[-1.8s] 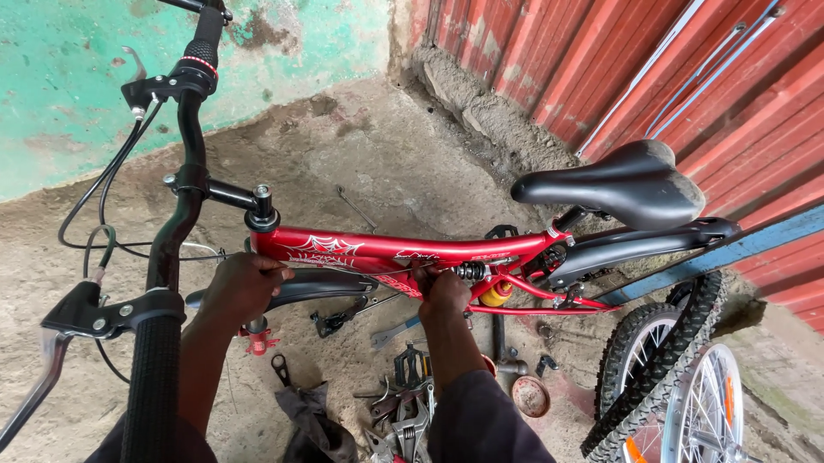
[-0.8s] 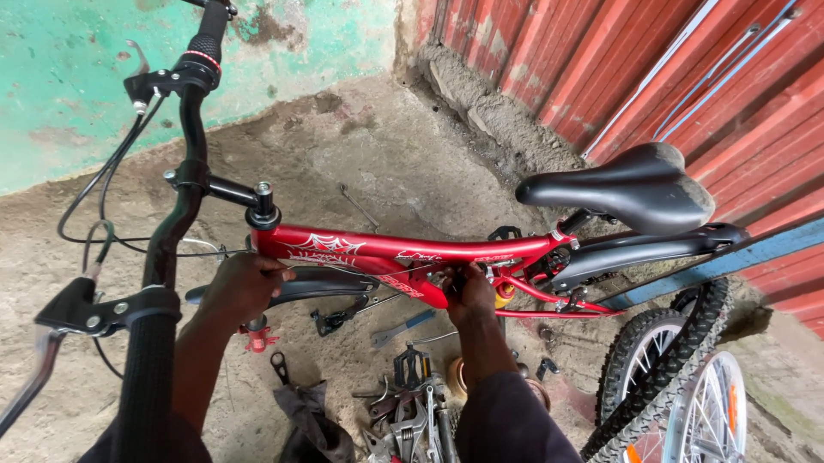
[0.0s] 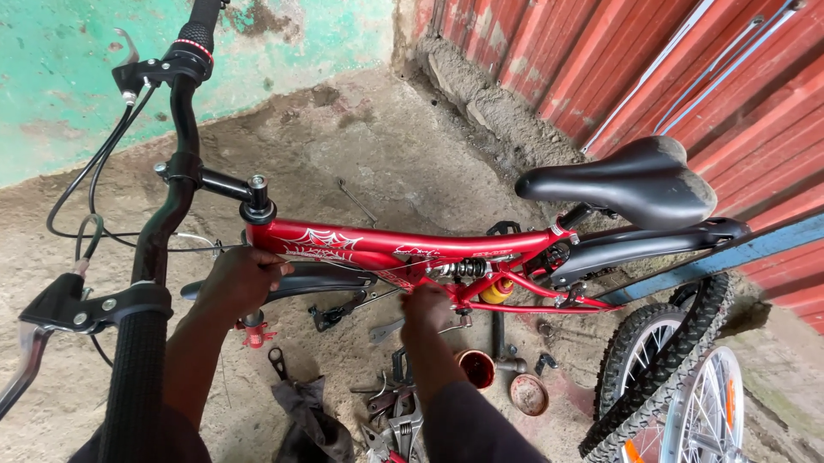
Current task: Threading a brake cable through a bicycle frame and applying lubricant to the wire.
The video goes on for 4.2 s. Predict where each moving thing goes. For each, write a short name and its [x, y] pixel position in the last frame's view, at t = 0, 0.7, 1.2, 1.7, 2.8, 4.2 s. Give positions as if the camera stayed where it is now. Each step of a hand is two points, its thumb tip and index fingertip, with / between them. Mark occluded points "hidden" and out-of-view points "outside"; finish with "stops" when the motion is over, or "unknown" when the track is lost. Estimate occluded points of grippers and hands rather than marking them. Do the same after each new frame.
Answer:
brake cable with black housing: [360, 269] [334, 262] [342, 258] [346, 261] [374, 267] [375, 269]
left hand: [282, 271]/[286, 271] [277, 287]/[276, 286] [257, 266]/[253, 273] [274, 264]/[268, 265] [269, 267]/[267, 267] [266, 269]/[265, 270]
right hand: [430, 282]/[421, 292] [408, 262]/[409, 263] [428, 258]/[428, 263] [432, 260]/[426, 265] [491, 260]/[485, 256] [511, 263]/[510, 265]

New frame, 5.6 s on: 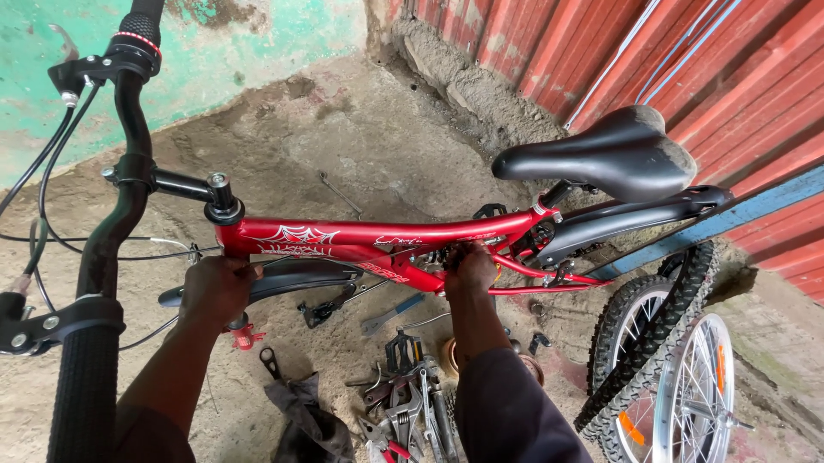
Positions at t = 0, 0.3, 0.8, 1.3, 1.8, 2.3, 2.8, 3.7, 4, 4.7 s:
brake cable with black housing: [360, 261] [361, 260] [357, 261] [367, 262] [375, 263] [378, 258] [377, 259] [365, 258] [342, 259] [345, 258]
left hand: [251, 271]/[250, 270] [250, 272]/[250, 272] [255, 273]/[254, 277] [243, 274]/[250, 291] [250, 261]/[226, 294] [260, 259]/[256, 271] [261, 254]/[248, 276] [263, 253]/[244, 273] [259, 258]/[247, 279] [261, 258]/[257, 272]
right hand: [474, 244]/[469, 241] [480, 244]/[473, 238] [484, 248]/[481, 240] [476, 255]/[485, 261] [525, 228]/[528, 246] [576, 225]/[574, 232] [611, 221]/[606, 219] [412, 259]/[409, 266] [402, 250]/[389, 250] [398, 251]/[390, 248]

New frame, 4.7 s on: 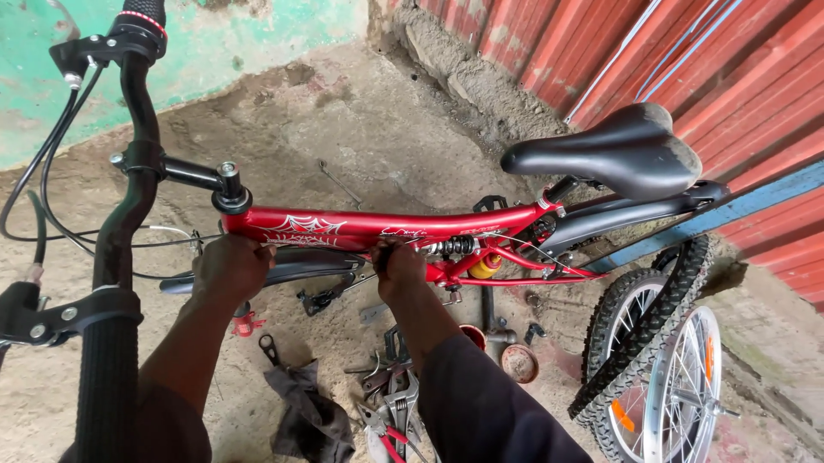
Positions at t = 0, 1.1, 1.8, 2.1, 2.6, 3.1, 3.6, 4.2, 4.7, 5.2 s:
brake cable with black housing: [348, 251] [344, 252] [345, 252] [344, 251] [348, 251] [346, 253] [373, 250] [384, 248] stops
left hand: [263, 251]/[259, 265] [235, 257]/[235, 282] [246, 254]/[239, 274] [249, 255]/[239, 274] [250, 256]/[239, 272] [264, 255]/[255, 268] [269, 253]/[259, 267] [269, 250]/[260, 283] [276, 250]/[274, 258] [279, 257]/[276, 262]
right hand: [400, 244]/[393, 241] [404, 245]/[394, 244] [408, 246]/[396, 242] [407, 245]/[395, 242] [410, 243]/[398, 242] [406, 242]/[397, 243] [482, 238]/[476, 233] [469, 236]/[467, 233] [466, 237]/[465, 238] [480, 234]/[480, 240]

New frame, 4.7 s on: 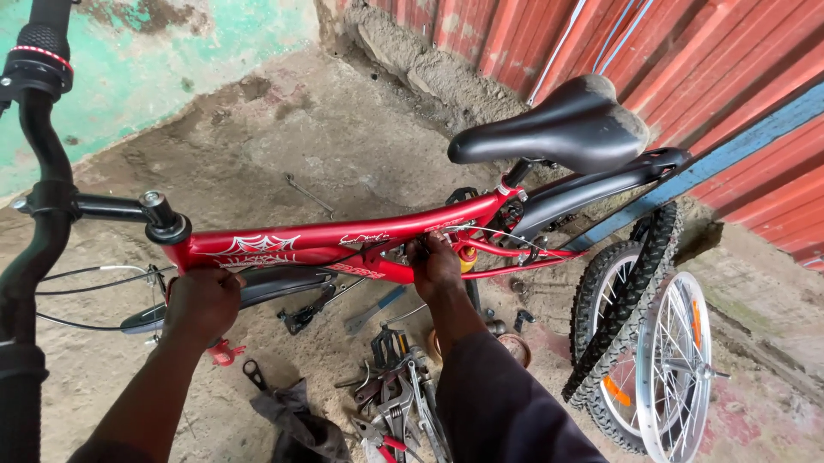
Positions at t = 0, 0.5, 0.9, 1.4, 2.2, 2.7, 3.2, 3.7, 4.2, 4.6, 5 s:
brake cable with black housing: [341, 260] [347, 262] [344, 260] [348, 260] [358, 257] [356, 257] [355, 257] [355, 256] [381, 249] [380, 251] [390, 251]
left hand: [233, 277]/[235, 285] [239, 283]/[238, 289] [235, 273]/[228, 296] [234, 274]/[209, 289] [230, 267]/[224, 291] [237, 249]/[234, 272] [205, 238]/[227, 260] [224, 242]/[239, 262] [246, 247]/[243, 266] [283, 244]/[264, 259] [372, 283]/[338, 269]
right hand: [433, 237]/[432, 238] [448, 232]/[447, 238] [470, 230]/[468, 225] [514, 239]/[511, 226] [590, 212]/[577, 208] [631, 172]/[613, 172] [696, 211]/[695, 203] [681, 182]/[677, 179] [596, 189]/[581, 192] [560, 197]/[548, 200] [547, 202]/[539, 203]

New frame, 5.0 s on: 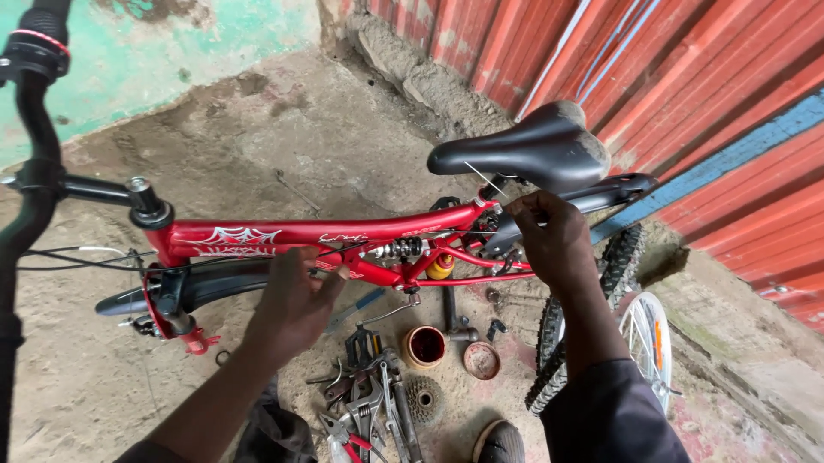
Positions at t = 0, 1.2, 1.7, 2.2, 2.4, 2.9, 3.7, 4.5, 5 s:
brake cable with black housing: [367, 247] [331, 234] [350, 243] [340, 259] [319, 272] [328, 246] [346, 262] [351, 266] [365, 275]
curved metal brake noodle tube: hidden [324, 350] [328, 362] [317, 314] [325, 292] [321, 263] [321, 284] [332, 277] [328, 285]
left hand: [346, 276]/[315, 260] [318, 358]/[312, 357] [320, 360]/[314, 368] [321, 320]/[325, 330] [330, 301]/[328, 307] [314, 261]/[323, 245] [318, 272]/[333, 259] [326, 282]/[345, 269] [315, 286]/[333, 282]
right hand: [519, 212]/[512, 212] [328, 344]/[330, 345] [335, 353]/[334, 356] [325, 313]/[324, 315] [330, 293]/[327, 290] [351, 240]/[347, 236] [368, 265]/[359, 262] [360, 282]/[361, 277] [380, 275]/[381, 277]

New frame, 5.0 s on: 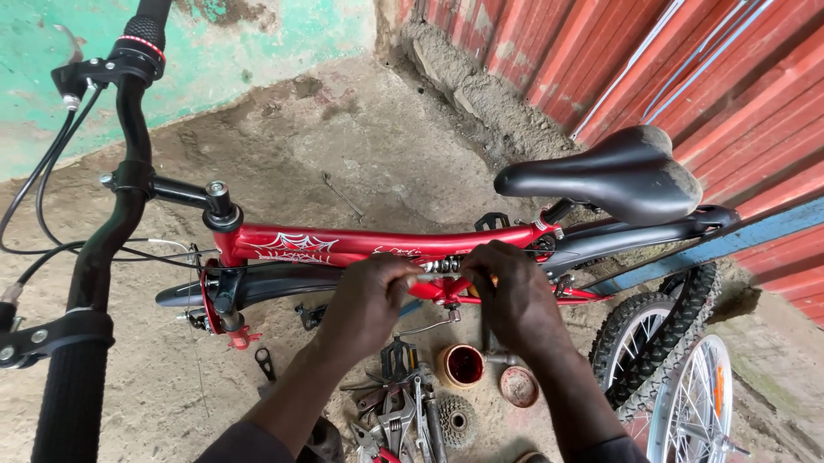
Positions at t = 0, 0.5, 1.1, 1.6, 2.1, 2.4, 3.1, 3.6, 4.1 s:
brake cable with black housing: [451, 271] [449, 273] [445, 277] [471, 267] [490, 286] [575, 299] [570, 230] [638, 263] [628, 254]
curved metal brake noodle tube: [418, 278] [418, 279] [420, 285] [406, 283] [447, 291] [521, 328] [545, 287] [563, 281] [531, 259]
left hand: [408, 277]/[423, 275] [413, 279]/[422, 279] [421, 285]/[429, 283] [412, 288]/[414, 294] [447, 290]/[456, 284] [514, 330]/[529, 336] [552, 288]/[554, 294] [570, 294]/[567, 295] [522, 284]/[531, 274]
right hand: [465, 273]/[465, 275] [464, 280]/[464, 279] [455, 287]/[451, 277] [415, 338]/[425, 348] [527, 296]/[515, 317] [629, 249]/[612, 270] [548, 253]/[554, 273] [675, 213]/[642, 247] [732, 223]/[690, 235]

